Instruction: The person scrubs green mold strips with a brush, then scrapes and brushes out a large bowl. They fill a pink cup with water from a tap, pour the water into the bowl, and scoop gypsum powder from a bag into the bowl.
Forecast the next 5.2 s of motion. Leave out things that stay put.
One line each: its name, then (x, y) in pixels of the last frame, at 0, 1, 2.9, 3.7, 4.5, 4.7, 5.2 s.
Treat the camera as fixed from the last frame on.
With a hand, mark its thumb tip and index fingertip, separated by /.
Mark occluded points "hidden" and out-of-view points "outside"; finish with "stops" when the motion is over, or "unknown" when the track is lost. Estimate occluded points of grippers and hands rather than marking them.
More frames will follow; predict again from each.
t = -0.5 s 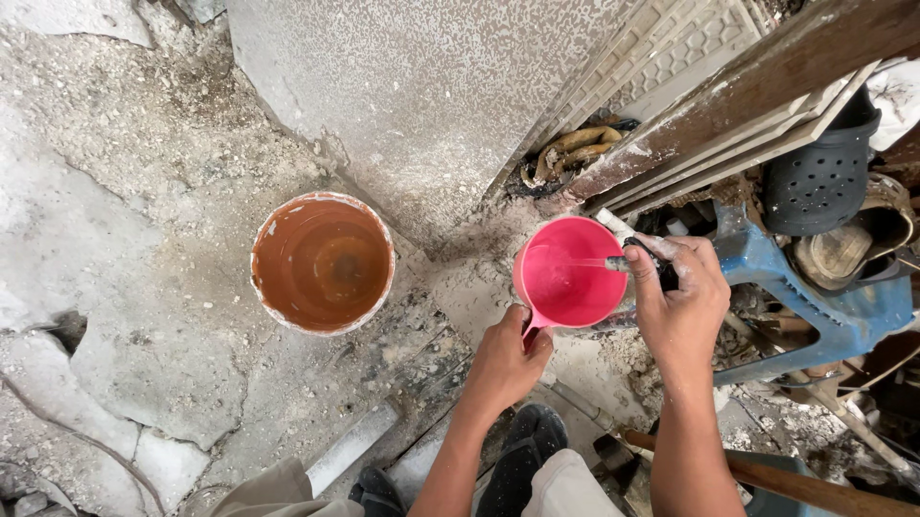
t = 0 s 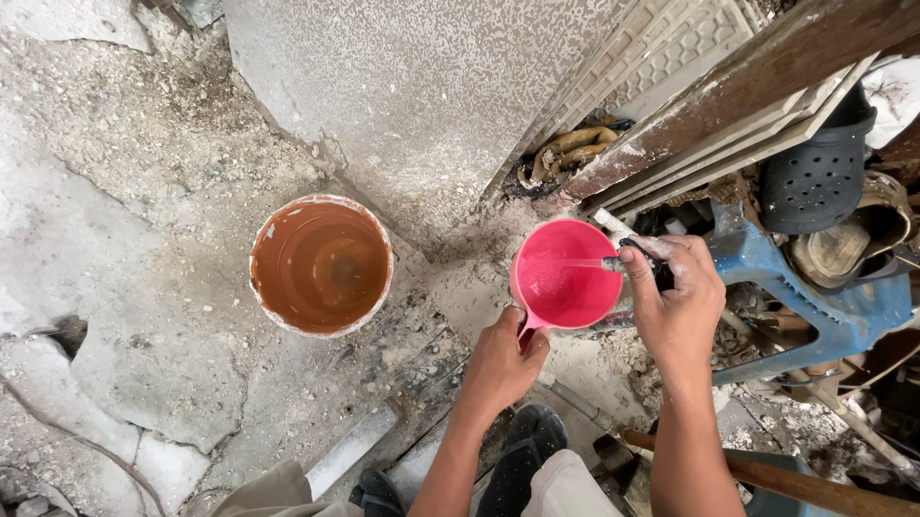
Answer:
pink plastic cup with handle: (566, 274) (556, 270) outside outside outside outside hidden
large orange-brown bowl: (321, 266) (321, 266) (321, 266) (284, 273) hidden hidden hidden
right hand: (624, 249)/(642, 240) (634, 292)/(638, 290) (509, 276)/(488, 276) (316, 235)/(349, 242) unknown

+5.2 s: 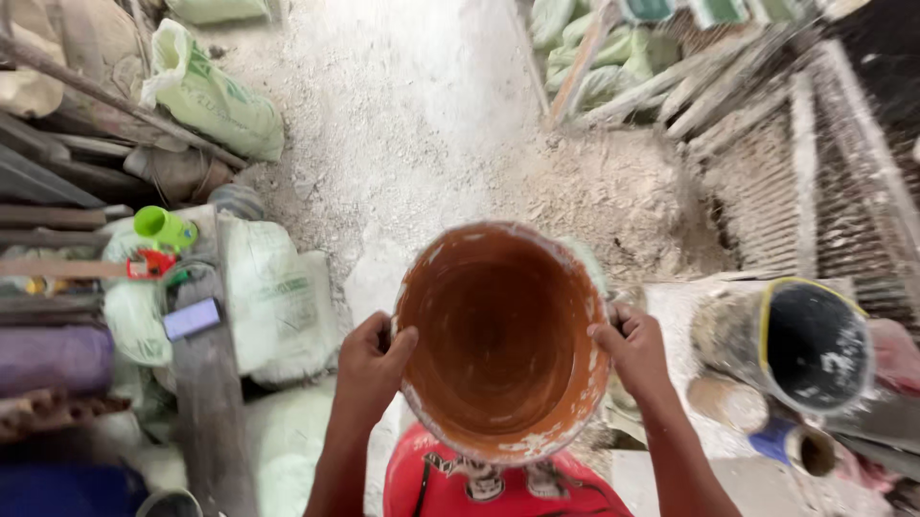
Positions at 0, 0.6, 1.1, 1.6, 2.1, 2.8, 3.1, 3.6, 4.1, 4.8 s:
large orange-brown bowl: (500, 342) (415, 20) outside outside outside outside outside outside outside outside
left hand: (411, 329)/(395, 351) outside/(329, 8) outside outside outside outside outside outside outside outside
right hand: (594, 327)/(594, 330) (490, 31)/(497, 36) outside outside outside outside outside outside outside outside

